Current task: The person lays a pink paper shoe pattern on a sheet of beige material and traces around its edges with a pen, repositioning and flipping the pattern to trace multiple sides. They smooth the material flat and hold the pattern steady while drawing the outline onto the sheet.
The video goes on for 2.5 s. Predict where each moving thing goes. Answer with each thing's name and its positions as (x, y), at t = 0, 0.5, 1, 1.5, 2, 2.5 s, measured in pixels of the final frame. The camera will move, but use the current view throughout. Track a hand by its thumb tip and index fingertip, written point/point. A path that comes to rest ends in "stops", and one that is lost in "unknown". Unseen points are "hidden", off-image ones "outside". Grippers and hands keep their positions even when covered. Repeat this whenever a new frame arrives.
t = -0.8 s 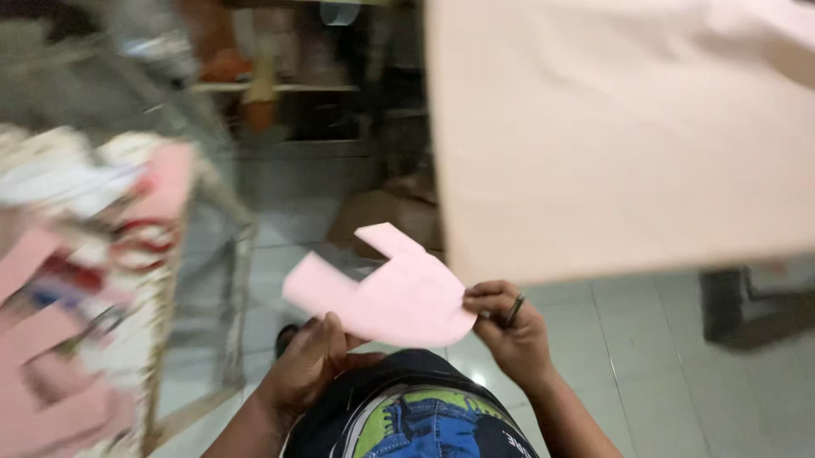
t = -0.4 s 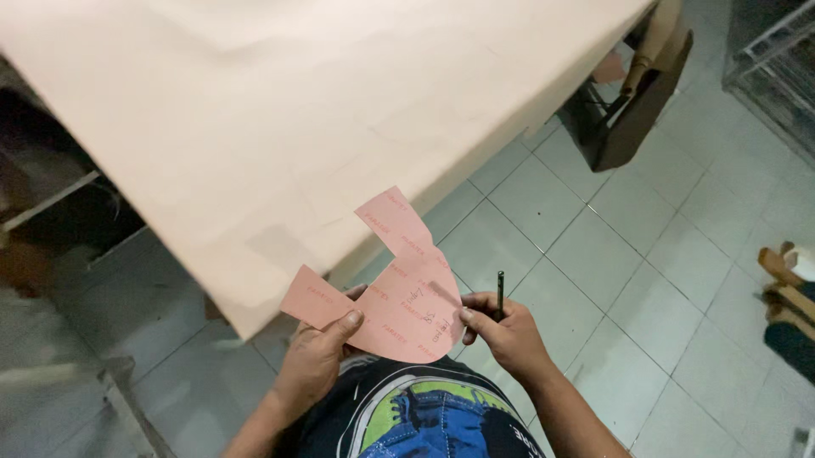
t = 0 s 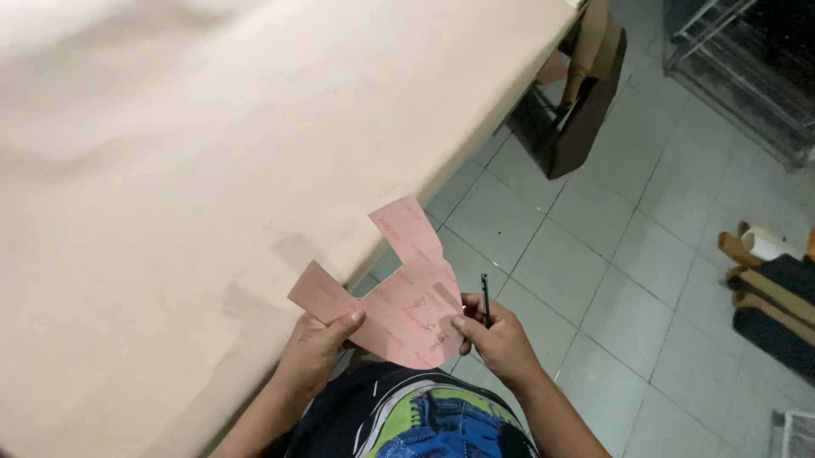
pink paper shoe pattern: (402, 305) (504, 129) (543, 72) (494, 20) (474, 15) (488, 18)
black pen: (485, 302) (591, 171) (613, 66) (559, 5) outside outside
left hand: (358, 315)/(369, 308) (457, 129)/(464, 127) (540, 99)/(546, 79) (479, 51)/(476, 30) (486, 58)/(472, 58) (494, 29)/(475, 39)
right hand: (459, 321)/(454, 308) (566, 178)/(555, 178) (604, 73)/(588, 91) (544, 24)/(537, 23) (518, 3)/(511, 5) outside/(504, 0)

